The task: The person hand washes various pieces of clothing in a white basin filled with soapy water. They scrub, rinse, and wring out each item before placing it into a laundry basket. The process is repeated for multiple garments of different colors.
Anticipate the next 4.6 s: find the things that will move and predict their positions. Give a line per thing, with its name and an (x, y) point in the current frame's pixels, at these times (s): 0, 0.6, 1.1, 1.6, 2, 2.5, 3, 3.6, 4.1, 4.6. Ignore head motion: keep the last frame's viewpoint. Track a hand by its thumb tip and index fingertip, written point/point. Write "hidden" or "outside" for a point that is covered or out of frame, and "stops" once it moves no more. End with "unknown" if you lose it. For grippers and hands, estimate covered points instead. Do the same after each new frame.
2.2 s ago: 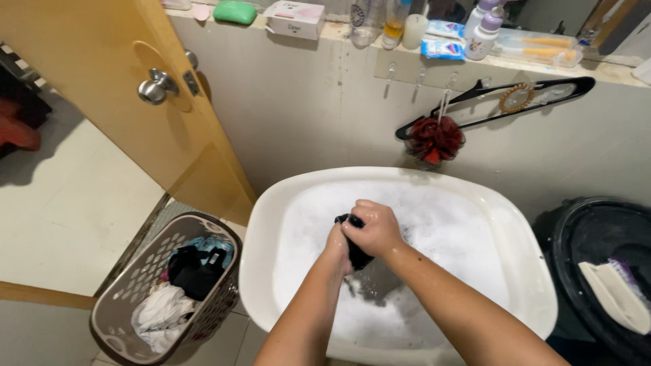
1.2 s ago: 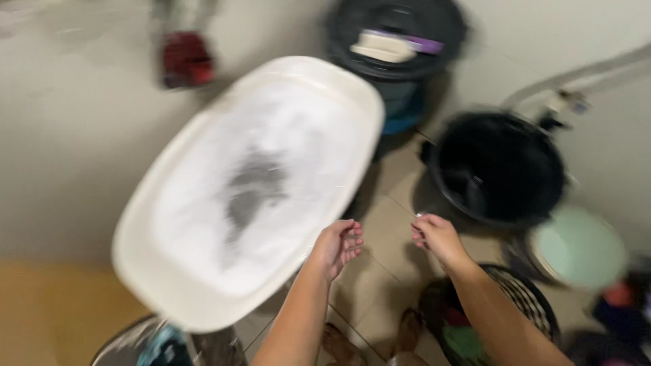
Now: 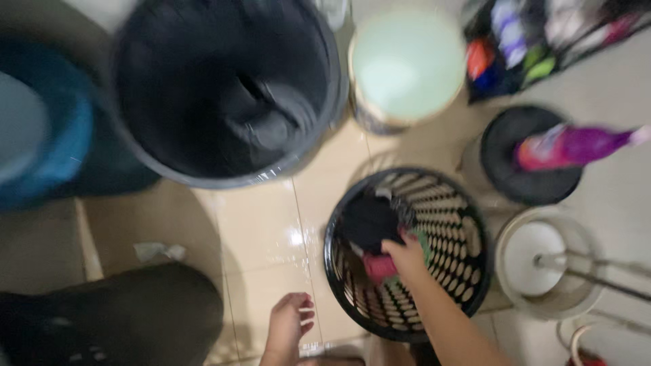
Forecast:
large black garment: (368, 223) (254, 348) hidden outside outside outside hidden hidden outside outside
pink dotted garment: (380, 265) hidden hidden outside outside stops
left hand: (304, 297)/(310, 300) outside unknown
right hand: (384, 244)/(385, 240) outside unknown

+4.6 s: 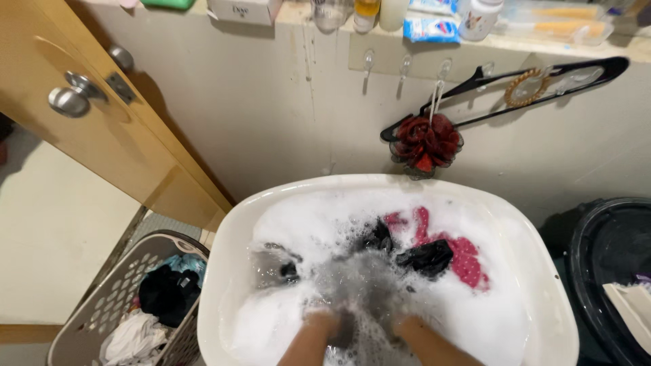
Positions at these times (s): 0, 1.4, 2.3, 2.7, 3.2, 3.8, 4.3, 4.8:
large black garment: (381, 259) (369, 234) (380, 246) (364, 244) (166, 229) (166, 306) stops
pink dotted garment: (456, 254) (456, 254) (456, 254) (456, 254) (436, 256) (402, 248) (398, 247) (358, 281)
left hand: (345, 323)/(336, 293) (328, 245)/(352, 240) (373, 209)/(388, 216) (355, 207)/(370, 214) (96, 228)/(125, 221) (353, 260)/(333, 219) (345, 244)/(339, 234) (348, 335)/(346, 319)
right hand: (376, 313)/(382, 308) (403, 204)/(389, 201) (405, 220)/(400, 220) (385, 219)/(385, 221) (382, 281)/(398, 270) (421, 195)/(412, 201) (469, 229)/(465, 224) (396, 307)/(397, 303)

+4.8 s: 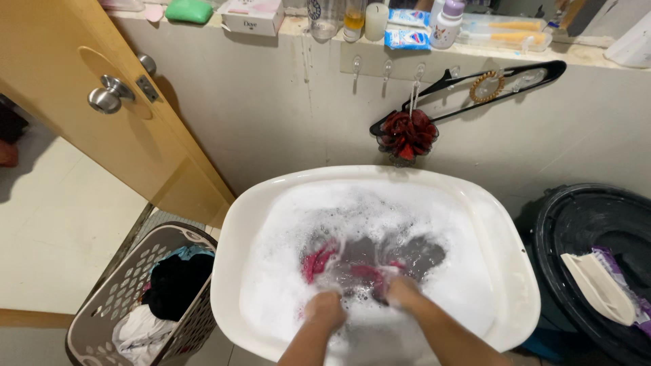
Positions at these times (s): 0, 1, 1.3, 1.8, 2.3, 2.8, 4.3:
pink dotted garment: (351, 267) (364, 230) (359, 236) (388, 235) (384, 234) (314, 185) hidden
left hand: (340, 313)/(339, 300) (325, 235)/(331, 231) (343, 201)/(352, 199) (381, 199)/(381, 207) (381, 198)/(383, 206) (276, 222)/(290, 229) outside
right hand: (385, 292)/(387, 289) (392, 201)/(379, 204) (376, 199)/(366, 199) (392, 196)/(388, 193) (398, 201)/(385, 198) (367, 157)/(365, 147) outside

